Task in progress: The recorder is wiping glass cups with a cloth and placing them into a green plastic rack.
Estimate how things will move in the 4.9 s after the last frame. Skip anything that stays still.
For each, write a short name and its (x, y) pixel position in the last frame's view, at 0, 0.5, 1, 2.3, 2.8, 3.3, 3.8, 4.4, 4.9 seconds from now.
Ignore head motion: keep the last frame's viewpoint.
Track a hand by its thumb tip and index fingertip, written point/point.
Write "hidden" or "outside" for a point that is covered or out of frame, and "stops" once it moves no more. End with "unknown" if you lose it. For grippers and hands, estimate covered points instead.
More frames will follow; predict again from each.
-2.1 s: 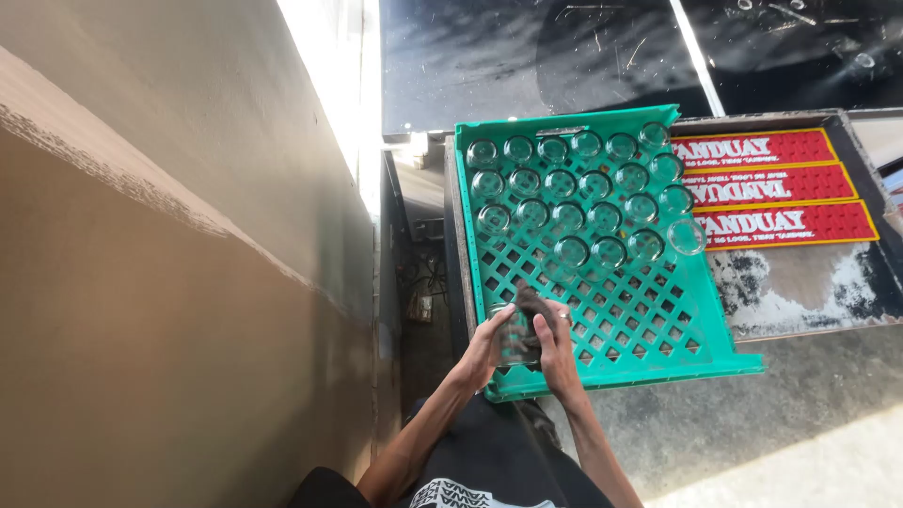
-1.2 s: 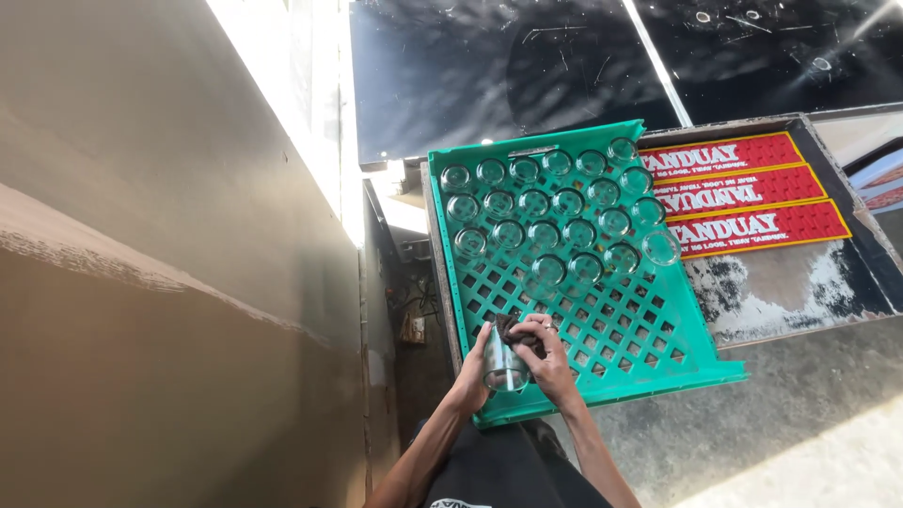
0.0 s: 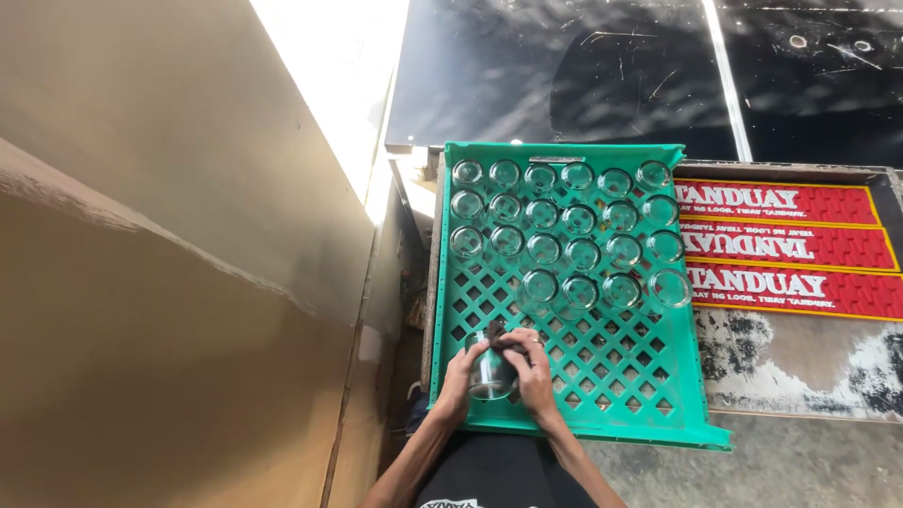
dark brown cloth: (506, 343) (515, 349) (511, 347) (513, 351) (514, 350) (515, 357) (506, 345) (513, 361) (500, 360)
clear glass cup: (488, 367) (494, 365) (489, 365) (490, 369) (492, 367) (494, 361) (486, 362) (490, 362) (461, 309)
left hand: (481, 344)/(488, 348) (476, 338)/(494, 344) (489, 347)/(491, 344) (481, 344)/(495, 353) (476, 346)/(496, 354) (487, 350)/(498, 351) (464, 349)/(496, 354) (493, 351)/(495, 344) (479, 322)/(451, 286)
right hand: (504, 354)/(501, 342) (515, 342)/(510, 331) (520, 346)/(513, 336) (520, 346)/(513, 336) (513, 349)/(508, 338) (520, 344)/(513, 333) (511, 353)/(504, 343) (520, 347)/(515, 332) (512, 336)/(506, 327)

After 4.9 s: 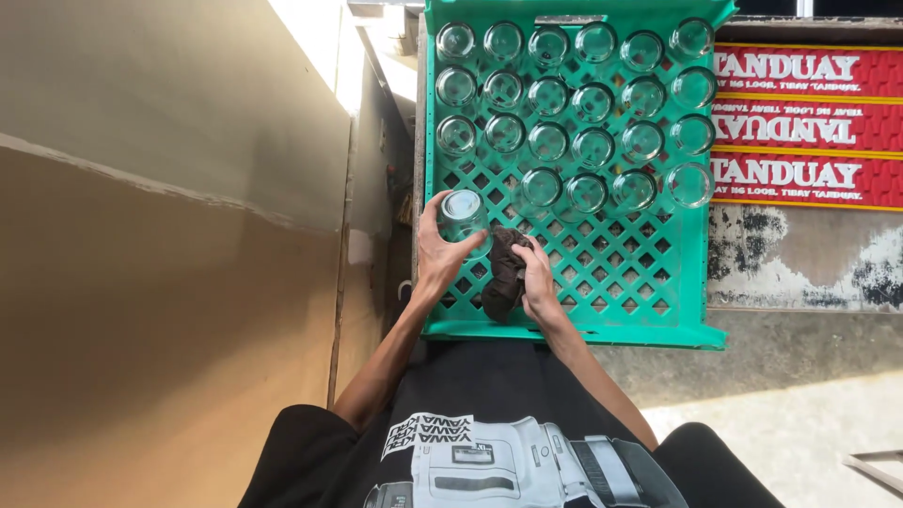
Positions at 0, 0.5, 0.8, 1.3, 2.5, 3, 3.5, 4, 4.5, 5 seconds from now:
dark brown cloth: (504, 272) (507, 282) (509, 281) (532, 279) (528, 257) (537, 250) (524, 252) (654, 287) (688, 365) (641, 453)
clear glass cup: (463, 219) (463, 190) (463, 190) (476, 193) stops
clear glass cup: (542, 188) (542, 188) (542, 188) (539, 203) (501, 267) (501, 264) (480, 269) (590, 284) (640, 338) (604, 406)
left hand: (483, 234)/(451, 192) (475, 210)/(448, 166) (479, 214)/(436, 167) (550, 228)/(529, 176) (478, 238)/(504, 242) (476, 240)/(488, 252) (485, 289)/(480, 261) (587, 285)/(581, 260) (641, 340)/(658, 319) (612, 413)/(625, 399)
right hand: (518, 247)/(511, 236) (521, 254)/(515, 240) (524, 255)/(528, 242) (559, 253)/(555, 243) (520, 253)/(523, 244) (529, 250)/(535, 239) (521, 257)/(524, 248) (658, 286)/(662, 277) (685, 361)/(692, 351) (640, 450)/(654, 447)

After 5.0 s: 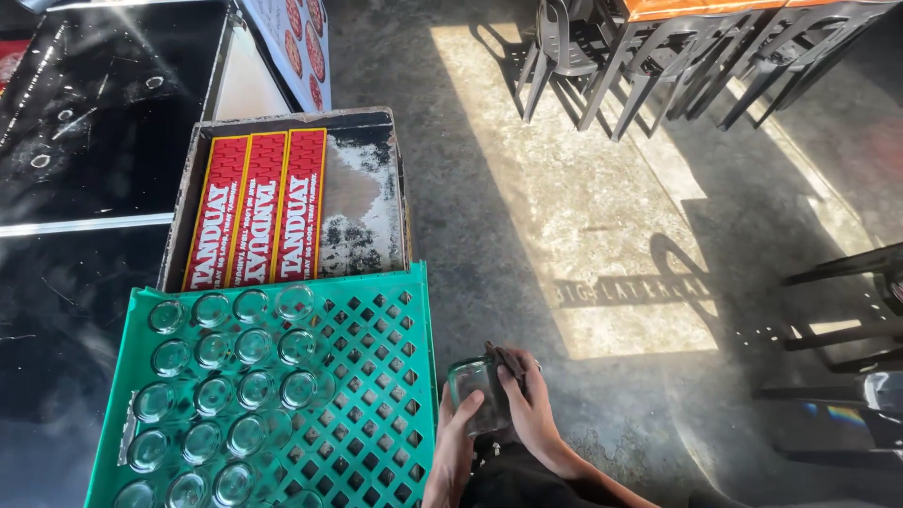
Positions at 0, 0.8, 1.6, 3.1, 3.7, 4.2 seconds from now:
dark brown cloth: (505, 367) (531, 418) (427, 443) (391, 451) (396, 445) (404, 439)
clear glass cup: (477, 395) (500, 448) (425, 485) (411, 472) (420, 468) (421, 468)
left hand: (477, 395)/(472, 372) (500, 437)/(492, 416) (412, 494)/(398, 470) (392, 502)/(397, 475) (404, 464)/(400, 458) (404, 461)/(399, 458)
right hand: (502, 369)/(499, 356) (525, 422)/(520, 407) (429, 446)/(420, 431) (392, 454)/(379, 458) (398, 444)/(385, 448) (399, 437)/(387, 442)

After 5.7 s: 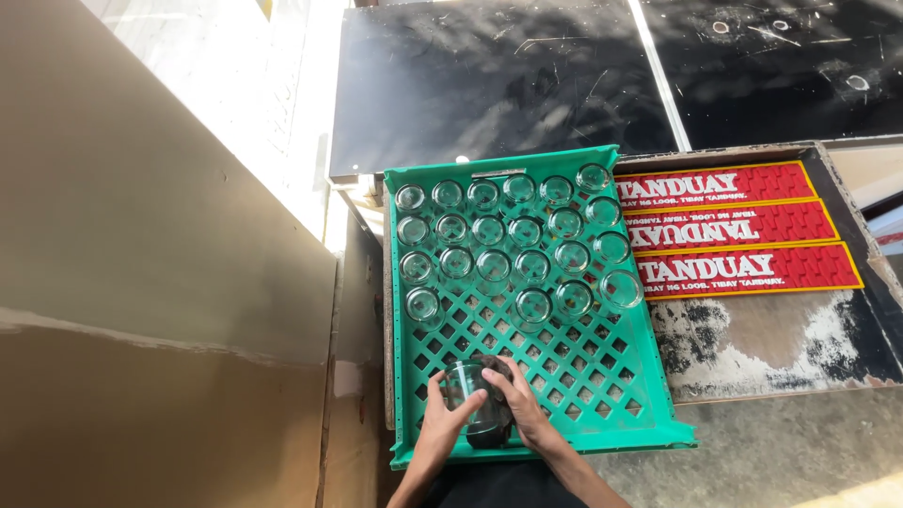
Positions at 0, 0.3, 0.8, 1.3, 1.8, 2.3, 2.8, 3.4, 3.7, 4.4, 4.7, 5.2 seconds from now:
dark brown cloth: (492, 406) (493, 434) (488, 430) (514, 378) (497, 371) (507, 391) (513, 384) (522, 384) (520, 384) (545, 379) (567, 371) (521, 375)
clear glass cup: (473, 397) (511, 388) (508, 383) (481, 387) (474, 386) (460, 369) (466, 347) (468, 305) (464, 299) stops
clear glass cup: (532, 308) (532, 308) (532, 308) (532, 308) (532, 308) (532, 308) (532, 308) (532, 308) (532, 308) (524, 305) (525, 326) (494, 380)
left hand: (478, 393)/(448, 373) (485, 376)/(479, 360) (499, 461)/(496, 460) (495, 389)/(467, 370) (469, 372)/(468, 374) (439, 349)/(470, 351) (480, 349)/(456, 335) (486, 319)/(451, 295) (484, 309)/(450, 288) (548, 328)/(503, 291) (541, 349)/(520, 306) (497, 351)/(495, 361)
right hand: (491, 373)/(490, 360) (523, 360)/(494, 364) (525, 356)/(496, 362) (500, 370)/(495, 350) (495, 376)/(506, 345) (521, 360)/(516, 351) (525, 357)/(520, 348) (533, 354)/(529, 345) (532, 353)/(529, 345) (569, 357)/(563, 344) (571, 361)/(581, 347) (519, 371)/(519, 359)

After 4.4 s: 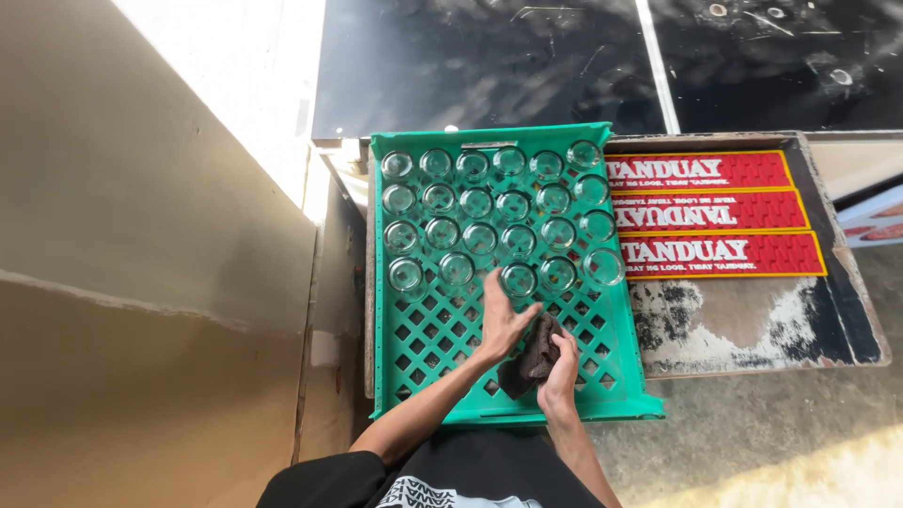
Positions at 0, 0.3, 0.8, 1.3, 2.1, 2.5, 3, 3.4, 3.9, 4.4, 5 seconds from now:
dark brown cloth: (533, 356) (557, 348) (512, 350) (483, 338) (496, 328) (491, 337) (488, 337) (473, 338) (490, 336) (477, 337) (488, 339)
clear glass cup: (518, 281) (518, 302) (485, 354) (475, 361) (472, 354) (464, 351) (469, 355) (462, 358) (470, 357) stops
left hand: (540, 305)/(498, 266) (533, 325)/(514, 282) (490, 326)/(486, 336) (459, 319)/(494, 325) (467, 329)/(469, 335) (461, 331)/(474, 335) (457, 336)/(475, 340) (453, 335)/(472, 335) (464, 341)/(470, 341) (452, 336)/(467, 342) (455, 336)/(465, 341)
right hand: (559, 335)/(553, 322) (562, 339)/(573, 326) (510, 347)/(510, 335) (488, 350)/(484, 338) (491, 336)/(489, 325) (486, 342)/(484, 332) (488, 342)/(485, 333) (478, 351)/(476, 342) (490, 342)/(488, 333) (481, 347)/(478, 341) (494, 345)/(492, 339)

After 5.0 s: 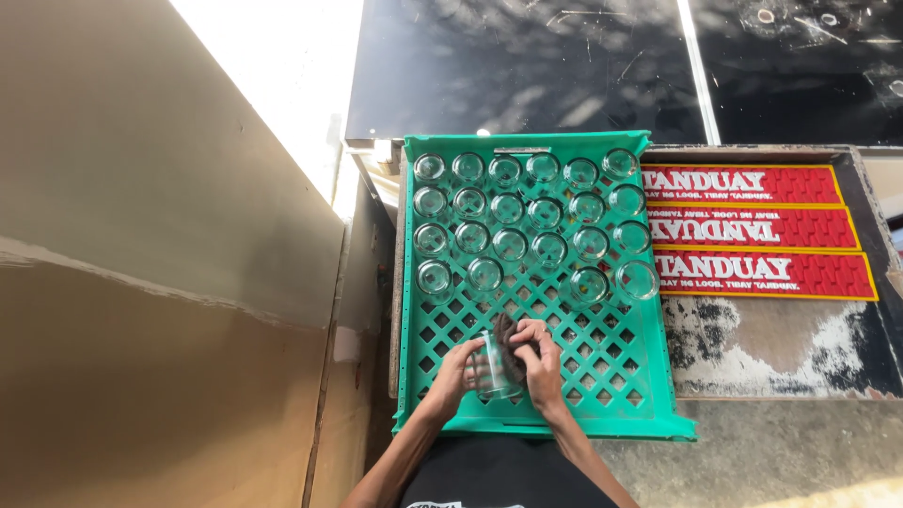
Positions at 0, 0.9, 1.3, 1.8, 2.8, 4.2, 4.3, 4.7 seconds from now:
dark brown cloth: (512, 344) (508, 350) (514, 350) (537, 384) (553, 392) (499, 348) (508, 344) (504, 336)
clear glass cup: (494, 364) (487, 357) (490, 358) (512, 331) (531, 288) stops
clear glass cup: (588, 285) (588, 285) (588, 285) (588, 285) (588, 285) (490, 371) stops
left hand: (478, 339)/(488, 344) (469, 332)/(494, 339) (492, 343)/(499, 347) (525, 348)/(503, 306) (575, 343)/(552, 287) (482, 328)/(493, 334) (478, 334)/(491, 338) (478, 336)/(490, 345)
right hand: (518, 350)/(516, 344) (514, 349)/(512, 342) (519, 347)/(517, 342) (555, 362)/(550, 352) (576, 356)/(560, 350) (498, 357)/(499, 347) (502, 348)/(502, 339) (498, 341)/(497, 331)

